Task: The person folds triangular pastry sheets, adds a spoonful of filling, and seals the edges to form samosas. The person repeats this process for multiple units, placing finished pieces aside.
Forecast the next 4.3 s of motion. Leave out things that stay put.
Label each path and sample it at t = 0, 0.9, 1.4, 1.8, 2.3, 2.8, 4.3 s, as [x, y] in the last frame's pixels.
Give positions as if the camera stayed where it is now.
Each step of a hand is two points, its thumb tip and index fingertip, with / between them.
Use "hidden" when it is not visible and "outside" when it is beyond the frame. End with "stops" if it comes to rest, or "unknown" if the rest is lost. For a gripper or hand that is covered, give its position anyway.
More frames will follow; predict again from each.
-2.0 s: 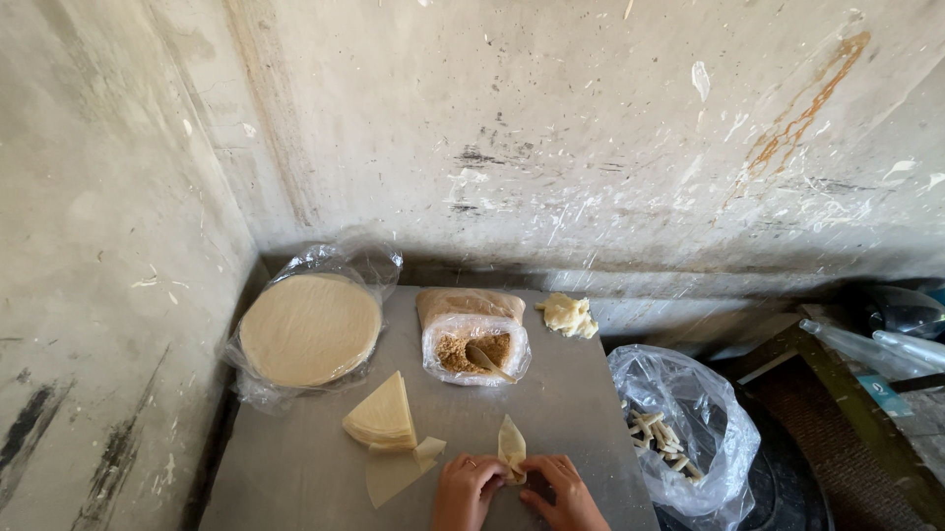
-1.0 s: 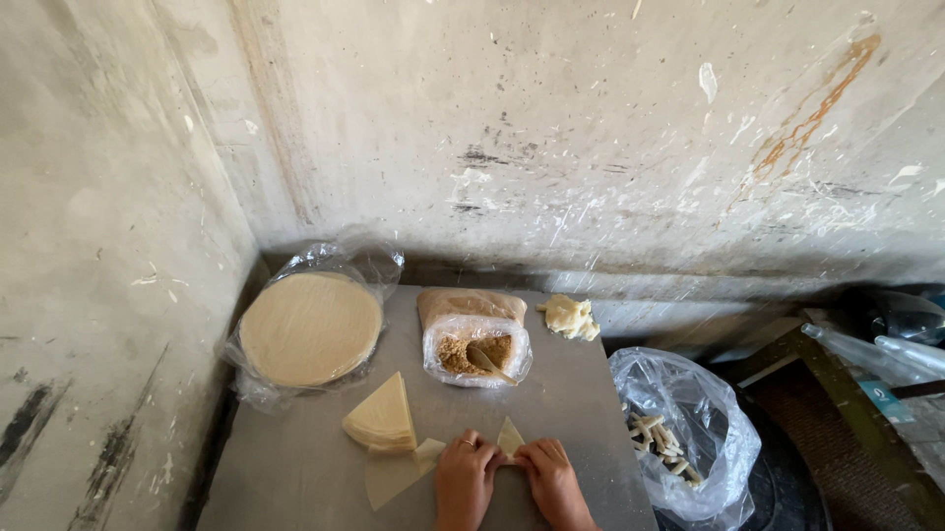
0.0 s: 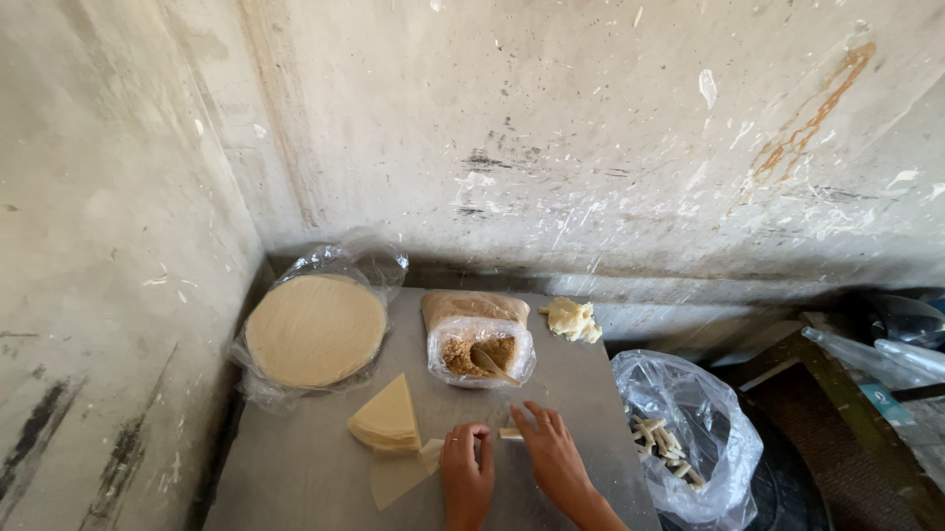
filled pastry roll: [512, 434] [613, 409] hidden hidden hidden hidden hidden
triangular pastry sheet: [396, 478] [406, 476] [421, 466] [491, 412] [518, 440] [504, 473] [507, 465]
small torn pastry scrap: [431, 450] [431, 450] [431, 450] [431, 450] [431, 450] [431, 450] [521, 506]
left hand: [488, 439]/[484, 433] [389, 466]/[367, 461] [405, 452]/[399, 440] [491, 436]/[496, 420] [506, 424]/[507, 425] [473, 478]/[457, 458] [500, 500]/[491, 483]
right hand: [544, 451]/[518, 413] [622, 424]/[622, 412] [667, 430]/[678, 422] [560, 465]/[551, 453] [538, 456]/[536, 435] [535, 476]/[538, 447] [522, 488]/[525, 486]

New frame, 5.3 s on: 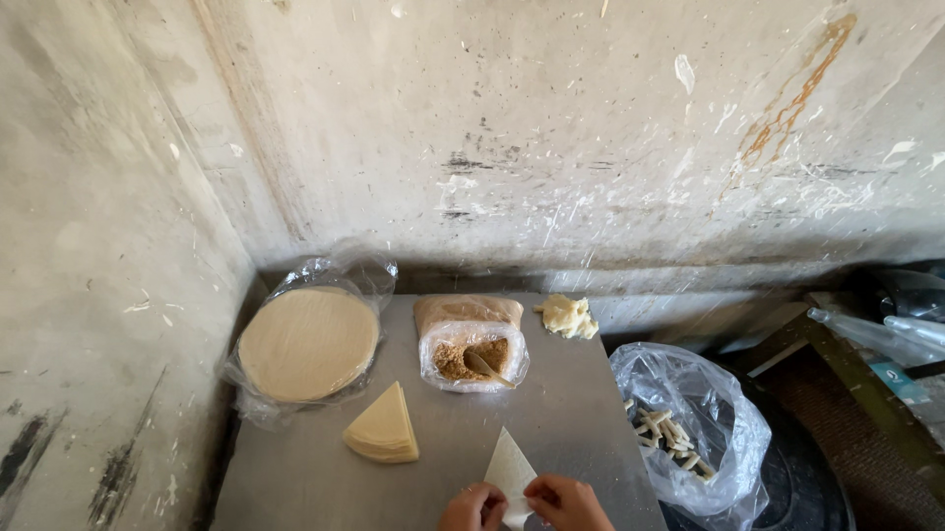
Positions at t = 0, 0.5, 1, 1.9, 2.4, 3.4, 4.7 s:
small torn pastry scrap: [515, 510] [513, 489] [516, 486] [510, 488] stops
left hand: [504, 506]/[500, 501] [497, 481]/[490, 458] [494, 501]/[481, 484] [491, 484]/[487, 462] [494, 481]/[483, 475] [494, 479]/[481, 462] [488, 484]/[472, 460]
right hand: [532, 501]/[530, 495] [526, 472]/[526, 466] [540, 477]/[538, 471] [524, 473]/[524, 459] [519, 474]/[528, 464] [586, 354]/[593, 324] [519, 460]/[497, 441]

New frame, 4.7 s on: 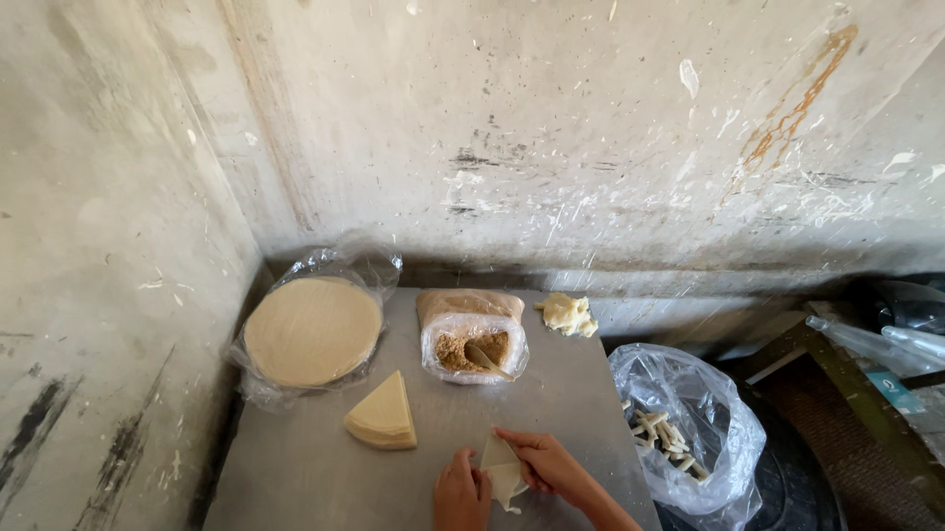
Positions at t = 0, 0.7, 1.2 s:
right hand: [517, 445]/[496, 428] [528, 444]/[501, 425] [534, 433]/[494, 415]

